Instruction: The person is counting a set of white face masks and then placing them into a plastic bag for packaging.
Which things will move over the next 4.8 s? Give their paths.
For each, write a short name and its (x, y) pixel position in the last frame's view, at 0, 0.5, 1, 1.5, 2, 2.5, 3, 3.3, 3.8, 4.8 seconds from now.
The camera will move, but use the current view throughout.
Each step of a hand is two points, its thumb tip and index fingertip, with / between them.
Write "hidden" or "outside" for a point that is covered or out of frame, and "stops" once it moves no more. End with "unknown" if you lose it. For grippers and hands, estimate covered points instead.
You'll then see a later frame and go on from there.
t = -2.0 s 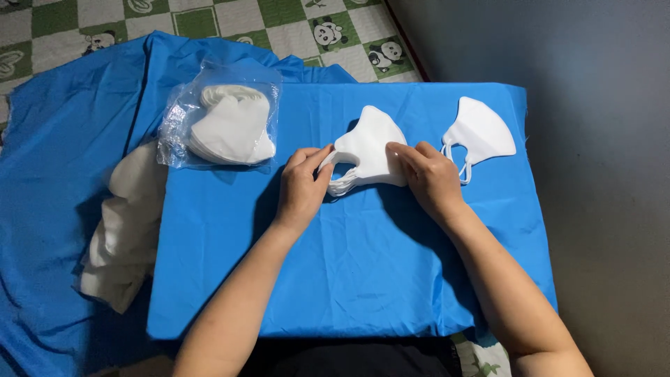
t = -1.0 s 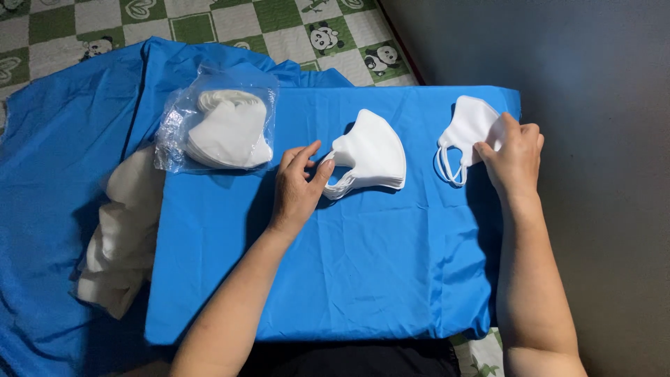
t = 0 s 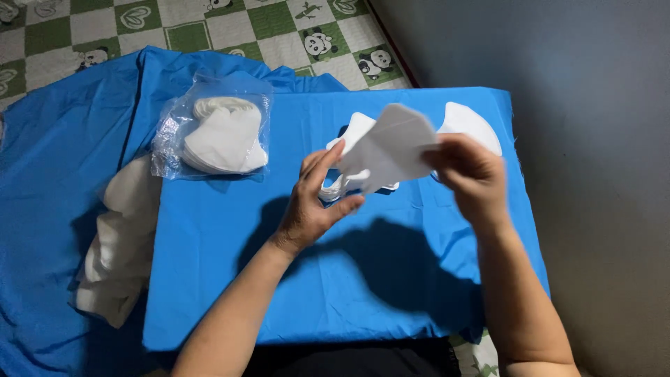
white face mask: (392, 147) (373, 137) (365, 143) (367, 149) (367, 149) (367, 149) hidden hidden hidden hidden
white face mask: (470, 126) (470, 126) (470, 126) (470, 126) (460, 133) (471, 122) (379, 139) (366, 140) (366, 148) hidden
stack of white face masks: (354, 157) (354, 157) (354, 157) (354, 157) (354, 157) (354, 157) (354, 157) (354, 157) (354, 157) (372, 158)
left hand: (360, 198)/(339, 141) (321, 162)/(313, 135) (322, 166)/(317, 142) (329, 170)/(316, 147) (327, 166)/(314, 143) (333, 169)/(322, 142) (338, 171)/(332, 140) (320, 163)/(315, 139) (331, 167)/(316, 141) (371, 152)/(337, 133)
right hand: (434, 165)/(435, 136) (405, 146)/(412, 119) (397, 150)/(400, 127) (415, 146)/(414, 130) (473, 147)/(496, 114) (501, 130)/(496, 122) (410, 152)/(413, 126) (399, 145)/(405, 118) (395, 149)/(403, 127) (380, 159)/(397, 131)

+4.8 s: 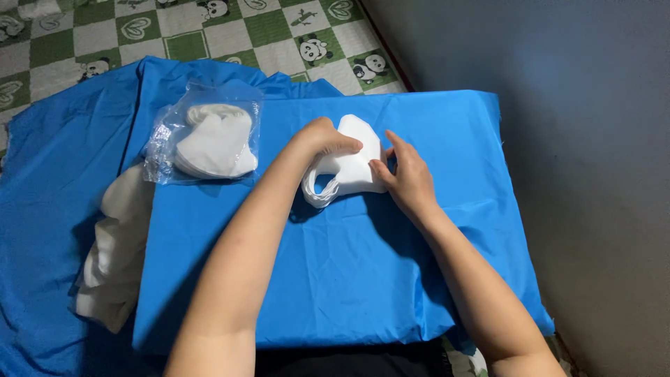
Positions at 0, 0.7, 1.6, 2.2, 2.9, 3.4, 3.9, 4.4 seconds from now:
stack of white face masks: (353, 160) (352, 158) (343, 161) (336, 162) (339, 164) (326, 165) (309, 161) (315, 164)
left hand: (363, 153)/(330, 135) (357, 160)/(331, 118) (337, 191)/(321, 166) (333, 191)/(314, 164) (338, 194)/(318, 158) (340, 197)/(319, 158) (337, 190)/(319, 153) (337, 193)/(319, 150)
right hand: (373, 161)/(389, 132) (364, 168)/(384, 127) (353, 179)/(347, 128) (360, 185)/(364, 139) (352, 191)/(345, 149) (349, 196)/(359, 144) (344, 199)/(351, 148) (344, 200)/(358, 149)

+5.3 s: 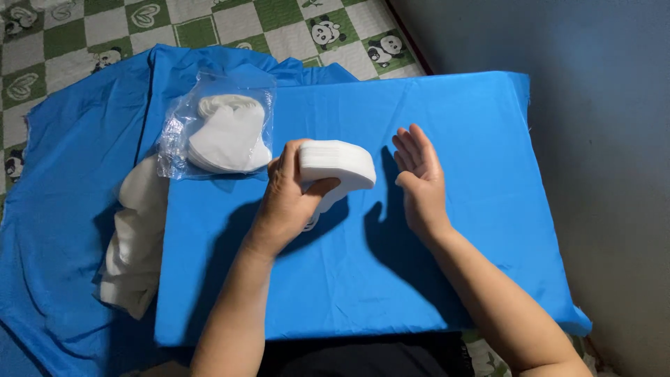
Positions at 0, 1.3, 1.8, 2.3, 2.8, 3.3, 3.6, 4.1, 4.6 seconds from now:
stack of white face masks: (335, 170) (338, 178) (348, 179) (347, 180) (344, 197) (346, 200) (344, 201) (352, 206) (383, 225)
clear plastic bag: (219, 125) (219, 125) (219, 125) (219, 125) (219, 125) (219, 125) (219, 125) (217, 124) (341, 162)
left hand: (338, 186)/(313, 151) (344, 193)/(322, 157) (356, 194)/(337, 170) (346, 208)/(327, 162) (315, 236)/(306, 206) (209, 184)/(187, 161) (168, 147)/(127, 133) (161, 140)/(160, 128) (336, 106)/(344, 86)
right hand: (396, 185)/(412, 128) (410, 170)/(395, 131) (347, 203)/(372, 136) (357, 194)/(355, 165) (356, 194)/(358, 157) (358, 198)/(360, 165) (351, 198)/(354, 165) (361, 201)/(358, 169) (401, 211)/(383, 183)

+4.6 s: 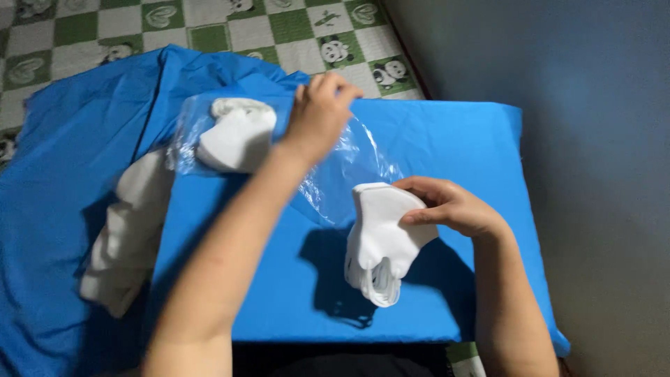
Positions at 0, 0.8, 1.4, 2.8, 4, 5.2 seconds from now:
stack of white face masks: (385, 232) (389, 231) (384, 225) (362, 216) (354, 198) (344, 195)
clear plastic bag: (348, 170) (361, 154) (362, 155) (354, 145) (345, 138) (344, 143)
left hand: (347, 115)/(357, 97) (337, 201)/(344, 171) (334, 193)/(346, 170) (332, 167)/(335, 150) (320, 177)/(300, 137) (344, 184)/(334, 173)
right hand: (403, 220)/(388, 192) (395, 216)/(382, 196) (389, 211)/(379, 191) (372, 202)/(356, 186) (369, 186)/(374, 164) (370, 227)/(353, 169)

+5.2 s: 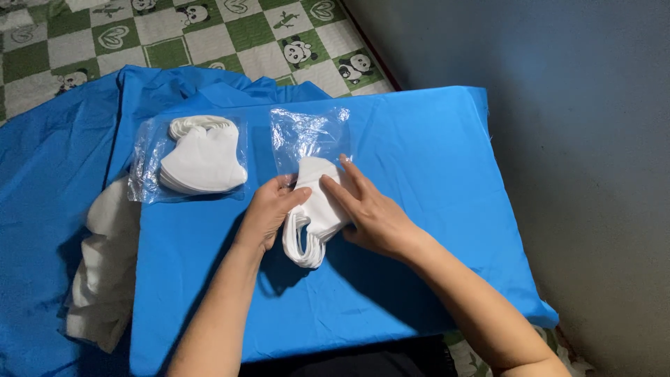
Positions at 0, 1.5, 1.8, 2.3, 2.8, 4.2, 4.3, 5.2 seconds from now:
stack of white face masks: (318, 202) (323, 192) (326, 181) (321, 164) (307, 152) (340, 151) stops
clear plastic bag: (311, 150) (314, 151) (313, 148) (308, 148) (301, 153) (334, 159) (334, 158) (333, 153)
left hand: (316, 191)/(306, 180) (296, 193)/(305, 185) (295, 194)/(292, 167) (291, 191)/(278, 161) (301, 201)/(266, 157) (325, 200)/(316, 183) (334, 201)/(328, 197) (323, 192)/(321, 176)
right hand: (348, 231)/(323, 175) (348, 200)/(317, 173) (349, 183)/(314, 163) (334, 173)/(295, 157) (311, 168)/(280, 143) (359, 185)/(340, 156) (361, 184)/(344, 156) (360, 186)/(347, 162)

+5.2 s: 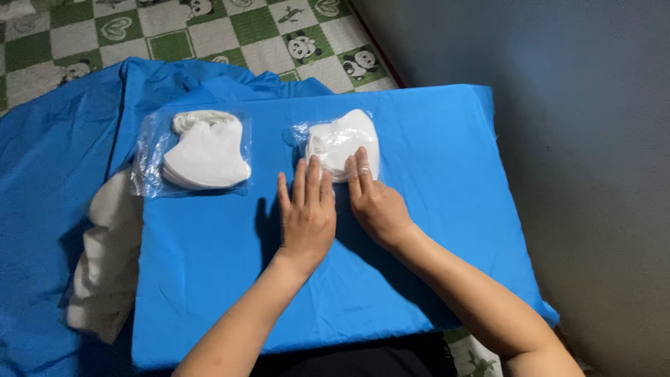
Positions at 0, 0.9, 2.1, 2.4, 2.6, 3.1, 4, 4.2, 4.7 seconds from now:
clear plastic bag: (338, 149) (339, 153) (348, 143) (345, 147) (348, 151) (351, 153) (350, 159) stops
left hand: (328, 188)/(326, 172) (329, 189)/(335, 176) (330, 165)/(328, 151) (326, 179)/(328, 166) (323, 177)/(327, 166) (351, 180)/(319, 138) (330, 183)/(316, 141) (335, 178)/(338, 138) (338, 179)/(341, 143)
right hand: (365, 183)/(352, 158) (360, 188)/(353, 165) (370, 167)/(366, 157) (361, 170)/(355, 160) (361, 169)/(356, 160) (364, 168)/(360, 161) (336, 231)/(331, 212) stops

